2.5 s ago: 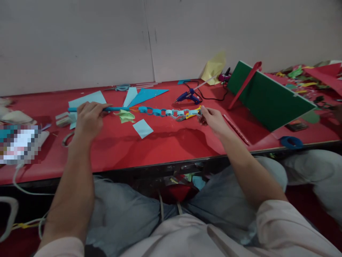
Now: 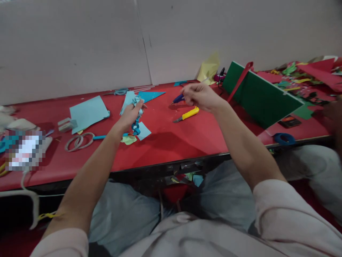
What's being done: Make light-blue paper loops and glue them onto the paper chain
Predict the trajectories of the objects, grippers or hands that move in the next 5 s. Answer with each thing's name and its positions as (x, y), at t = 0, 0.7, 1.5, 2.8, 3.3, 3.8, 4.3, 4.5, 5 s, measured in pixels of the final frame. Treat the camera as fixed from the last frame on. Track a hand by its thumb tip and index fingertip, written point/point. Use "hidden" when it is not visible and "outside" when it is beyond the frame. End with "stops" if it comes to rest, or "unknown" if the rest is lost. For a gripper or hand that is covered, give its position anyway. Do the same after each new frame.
blue paper chain with stick and green flower: (136, 131) (140, 134) (145, 125) (127, 119) (129, 122) (125, 119) (125, 123) (125, 123) (119, 121)
left hand: (143, 98)/(144, 109) (157, 115)/(154, 112) (121, 134)/(121, 127) (107, 119)/(110, 108) (109, 117)/(115, 113) unknown
right hand: (182, 91)/(181, 97) (188, 117)/(180, 113) (163, 112)/(165, 117) (153, 124)/(147, 121) (154, 122)/(147, 119) (155, 122)/(151, 120) (151, 123)/(148, 119) (149, 120)/(148, 117) (146, 128)/(145, 125)

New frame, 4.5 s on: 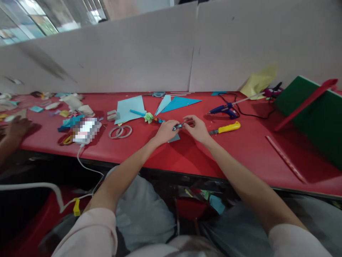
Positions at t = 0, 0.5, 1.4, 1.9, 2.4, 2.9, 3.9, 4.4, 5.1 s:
small light-blue paper piece: (174, 137) (172, 133) (216, 144) (200, 144) (200, 148) (201, 149) (200, 144) (202, 141) (202, 142)
left hand: (178, 128)/(180, 127) (174, 115)/(174, 119) (188, 133)/(189, 130) (191, 142)/(188, 140) (193, 142)/(195, 143) (195, 144)/(195, 146) (195, 147)/(197, 144) (200, 149)/(193, 132) (200, 144)/(193, 134)
right hand: (184, 124)/(183, 120) (180, 131)/(178, 128) (217, 131)/(212, 132) (203, 144)/(202, 142) (208, 146)/(202, 144) (204, 147)/(200, 145) (205, 155)/(200, 142) (208, 146)/(205, 146) (207, 148)/(204, 138)

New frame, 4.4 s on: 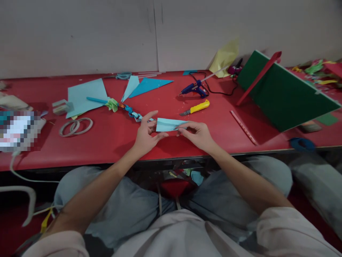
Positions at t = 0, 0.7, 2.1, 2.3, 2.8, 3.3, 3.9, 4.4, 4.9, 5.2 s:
small light-blue paper piece: (170, 125) (171, 126) (172, 133) (171, 133) (172, 133) (172, 134) (171, 133) (171, 132) (171, 132) (171, 135)
left hand: (170, 134)/(161, 117) (169, 128)/(163, 119) (172, 133)/(172, 129) (172, 132)/(172, 130) (171, 131)/(170, 131) (172, 129)/(169, 130) (169, 128)/(169, 129) (169, 127)/(166, 131) (170, 128)/(169, 130) (171, 132)/(171, 134)
right hand: (178, 129)/(176, 130) (177, 132)/(173, 122) (179, 132)/(171, 128) (180, 132)/(171, 129) (175, 133)/(171, 129) (175, 133)/(172, 131) (177, 132)/(170, 130) (175, 131)/(172, 130) (174, 133)/(170, 128) (175, 131)/(171, 133)

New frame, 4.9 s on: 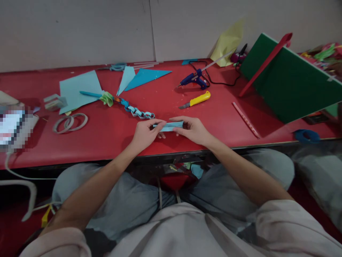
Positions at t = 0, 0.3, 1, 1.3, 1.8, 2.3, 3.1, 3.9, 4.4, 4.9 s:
left hand: (168, 123)/(167, 124) (169, 126)/(169, 129) (167, 124)/(166, 129) (169, 126)/(168, 126) (168, 124)/(167, 125) (170, 127)/(167, 127) (170, 128)/(169, 127) (167, 123)/(165, 124) (171, 128)/(170, 132) (171, 130)/(170, 128)
right hand: (172, 127)/(168, 122) (173, 125)/(169, 128) (171, 128)/(175, 130) (174, 125)/(171, 124) (174, 128)/(169, 125) (172, 127)/(170, 124) (171, 128)/(169, 128) (173, 125)/(174, 129) (170, 129)/(171, 134) (183, 123)/(170, 122)

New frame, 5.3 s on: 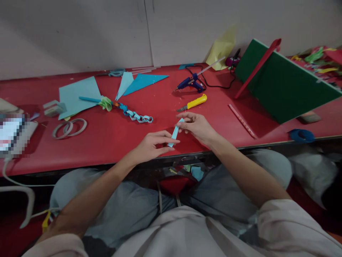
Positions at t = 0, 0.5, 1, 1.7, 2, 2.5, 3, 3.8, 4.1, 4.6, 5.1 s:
small light-blue paper piece: (175, 133) (178, 133) (172, 135) (169, 132) (166, 129) (167, 134) (171, 139) (168, 134) (168, 133) (170, 137) (169, 137)
left hand: (175, 148)/(179, 144) (174, 146)/(181, 143) (168, 142)/(178, 141) (172, 131)/(171, 138) (165, 124)/(169, 125) (170, 134)/(169, 142) (162, 142)/(170, 147) (173, 132)/(172, 143) (170, 129)/(171, 137) (171, 135)/(170, 146) (172, 141)/(169, 147)
right hand: (174, 125)/(175, 118) (173, 122)/(183, 123) (170, 126)/(175, 132) (171, 128)/(170, 133) (166, 134)/(169, 130) (173, 133)/(168, 134) (169, 133)/(169, 135) (171, 140)/(171, 145) (173, 130)/(169, 127) (170, 136)/(169, 133) (172, 130)/(173, 130)

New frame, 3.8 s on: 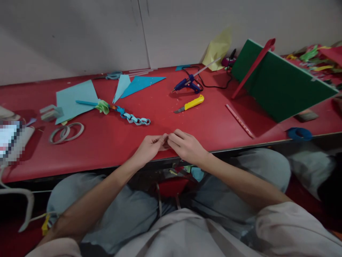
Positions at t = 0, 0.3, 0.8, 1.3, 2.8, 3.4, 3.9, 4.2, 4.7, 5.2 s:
small light-blue paper piece: (166, 137) (165, 135) (167, 140) (167, 139) (161, 128) (157, 126) (161, 132) (167, 131) (171, 131) (167, 117)
left hand: (171, 135)/(171, 145) (168, 131)/(169, 139) (168, 138)/(168, 148) (170, 143)/(168, 150) (161, 125)/(158, 123) (165, 128)/(163, 122) (159, 128)/(160, 118) (166, 131)/(164, 131) (168, 138)/(166, 136) (169, 121)/(168, 117)
right hand: (169, 142)/(169, 147) (171, 132)/(166, 129) (168, 139)/(167, 135) (170, 132)/(170, 132) (170, 131)/(172, 131) (165, 137)/(168, 132) (168, 134)/(168, 129) (169, 130)/(171, 134) (170, 124)/(175, 124) (164, 110)/(164, 104)

